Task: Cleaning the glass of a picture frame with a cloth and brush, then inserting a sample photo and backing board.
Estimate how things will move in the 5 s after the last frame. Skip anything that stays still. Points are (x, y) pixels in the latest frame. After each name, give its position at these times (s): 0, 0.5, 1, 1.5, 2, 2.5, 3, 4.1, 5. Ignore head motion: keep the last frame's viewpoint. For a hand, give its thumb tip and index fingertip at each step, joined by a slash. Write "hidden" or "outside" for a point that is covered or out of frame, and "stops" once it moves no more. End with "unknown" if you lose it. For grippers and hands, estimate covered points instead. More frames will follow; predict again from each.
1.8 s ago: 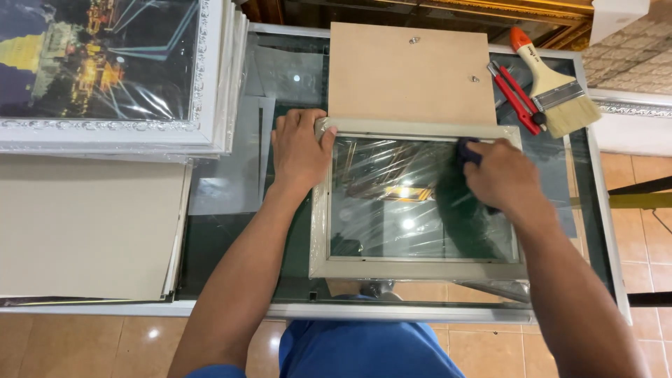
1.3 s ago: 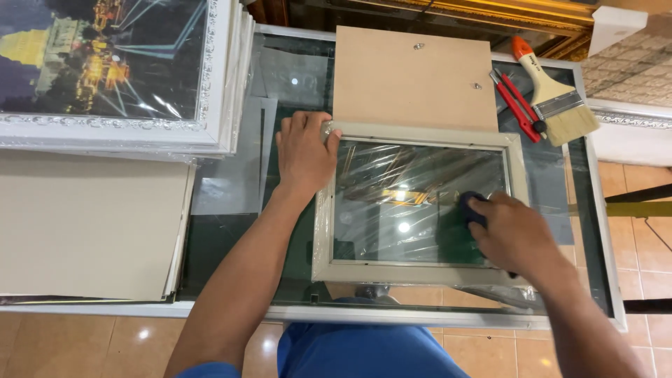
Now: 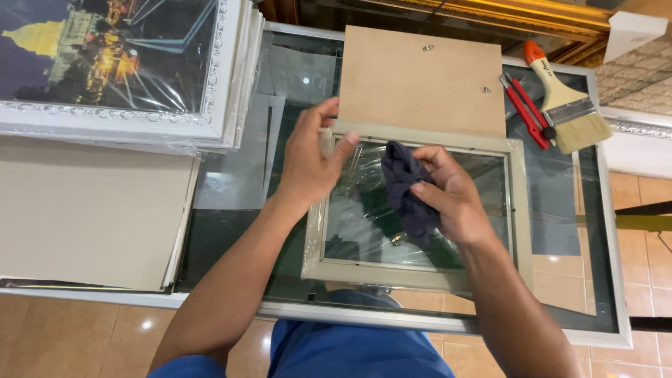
dark navy cloth: (407, 192) (396, 205) (409, 186) (391, 179) (339, 137) (435, 142) (463, 174) (489, 160) (500, 186)
left hand: (359, 134)/(337, 101) (392, 179)/(389, 172) (404, 203)/(387, 191) (403, 199)/(379, 171) (341, 120)/(325, 115) (438, 154)/(424, 140) (449, 192)/(467, 162) (472, 168)/(497, 140) (482, 189)/(504, 167)
right hand: (413, 188)/(413, 157) (402, 206)/(389, 171) (399, 211)/(427, 173) (405, 238)/(412, 162) (511, 149)/(522, 128) (499, 152)/(507, 132) (502, 161)/(505, 134) (508, 158)/(508, 134) (503, 159)/(503, 134)

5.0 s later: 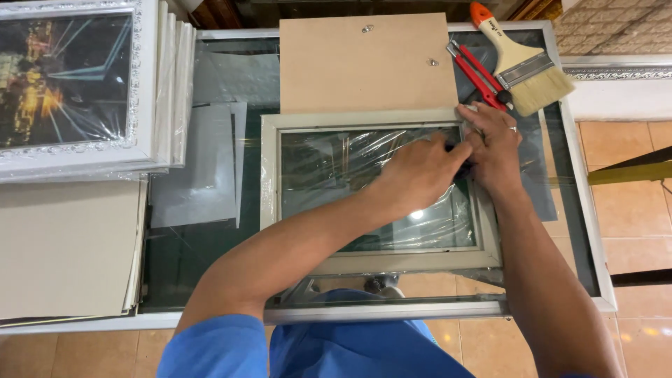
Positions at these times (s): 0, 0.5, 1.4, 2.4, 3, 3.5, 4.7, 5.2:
dark navy cloth: (460, 164) (366, 188) (427, 198) (423, 217) (418, 223) (393, 221) (306, 196) (465, 153)
left hand: (443, 170)/(461, 144) (355, 206)/(366, 174) (410, 213)/(431, 184) (410, 233)/(434, 209) (401, 238)/(428, 214) (378, 239)/(405, 212) (309, 212)/(305, 179) (448, 175)/(468, 139)

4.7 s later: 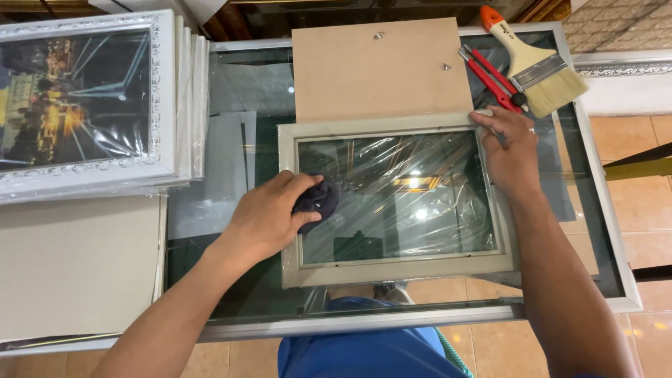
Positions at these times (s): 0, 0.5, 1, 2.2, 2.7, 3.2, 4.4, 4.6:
dark navy cloth: (317, 202) (476, 155) (320, 162) (483, 166) (495, 230) (471, 149) (415, 145) (418, 150)
left hand: (320, 217)/(315, 184) (459, 177)/(480, 141) (320, 176)/(310, 144) (466, 184)/(470, 155) (476, 243)/(496, 220) (467, 161)/(456, 131) (290, 130)/(287, 126) (290, 130)/(287, 126)
right hand: (482, 134)/(473, 114) (482, 134)/(474, 112) (488, 133)/(477, 113) (486, 132)/(470, 109) (490, 128)/(467, 109) (465, 154)/(490, 97) (423, 171)/(420, 136) (409, 174)/(425, 137)

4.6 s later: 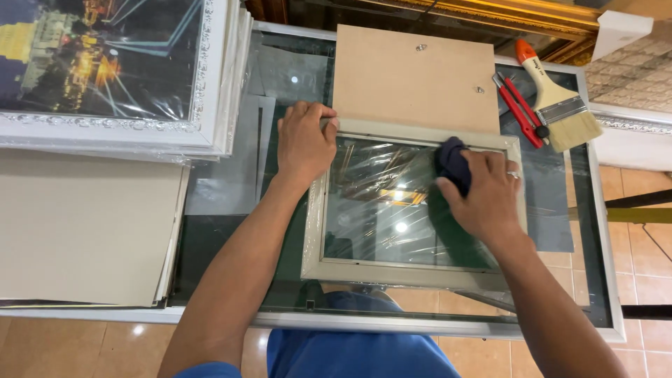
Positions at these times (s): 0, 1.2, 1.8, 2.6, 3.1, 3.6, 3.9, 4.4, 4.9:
dark navy cloth: (454, 164) (344, 146) (493, 253) (457, 187) (337, 165) (429, 155) (348, 141) (414, 143) (483, 166)
right hand: (442, 185)/(462, 153) (352, 166)/(345, 146) (506, 267)/(482, 253) (454, 197)/(466, 182) (338, 185)/(333, 145) (422, 184)/(433, 142) (352, 179)/(345, 141) (401, 175)/(408, 141) (475, 193)/(486, 160)

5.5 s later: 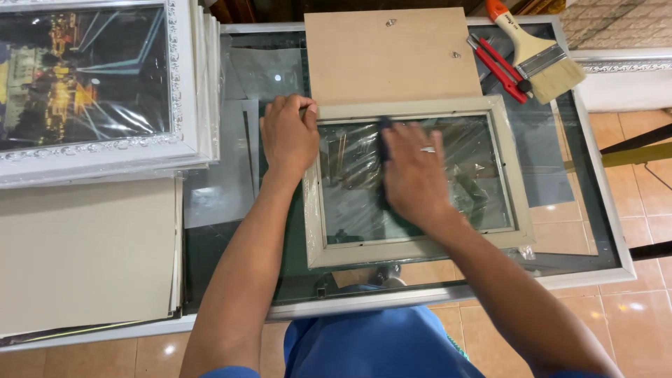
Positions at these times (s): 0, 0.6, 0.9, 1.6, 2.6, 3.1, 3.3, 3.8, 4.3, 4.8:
dark navy cloth: (385, 134) (608, 145) (516, 135) stops
wide paintbrush with orange-tipped handle: (533, 49) (533, 49) (533, 49) (546, 35) (456, 126) (530, 151) (562, 152) (510, 114) (482, 132) (441, 155)
left hand: (315, 110)/(312, 111) (313, 115)/(312, 113) (304, 112)/(307, 114) (304, 119)/(303, 119) (308, 117)/(311, 111) stops
right hand: (390, 166)/(386, 131) (588, 149)/(598, 111) (566, 106)/(573, 82) (528, 73)/(573, 19) (428, 186)/(443, 103) (532, 208)/(500, 145) (568, 175)/(543, 137) (494, 127)/(491, 98) (473, 151)/(464, 115) (435, 175)/(428, 144)

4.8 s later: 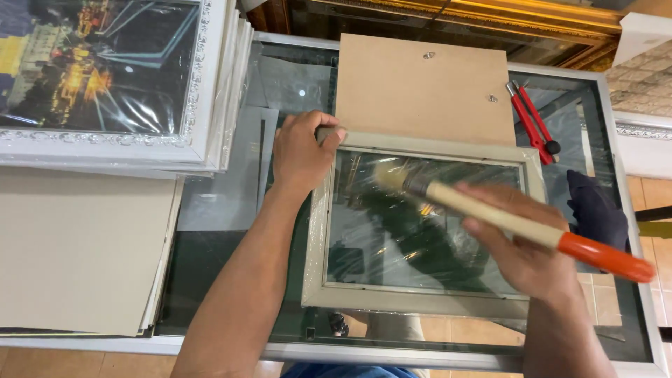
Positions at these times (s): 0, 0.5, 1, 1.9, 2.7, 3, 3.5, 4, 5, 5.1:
wide paintbrush with orange-tipped handle: (478, 210) (428, 231) (393, 340) (401, 189) (407, 225) (580, 187) (505, 214) (591, 231) (568, 182) (557, 227)
left hand: (339, 135)/(334, 130) (326, 133)/(332, 121) (334, 131)/(324, 115) (336, 131)/(328, 123) (332, 129)/(327, 120) (333, 130)/(326, 124) stops
right hand: (466, 229)/(465, 195) (423, 252)/(414, 217) (414, 369)/(388, 349) (453, 194)/(442, 179) (466, 220)/(448, 214) (641, 193)/(620, 185) (585, 202)/(566, 193) (671, 211)/(657, 192) (658, 188)/(638, 189) (644, 199)/(625, 201)

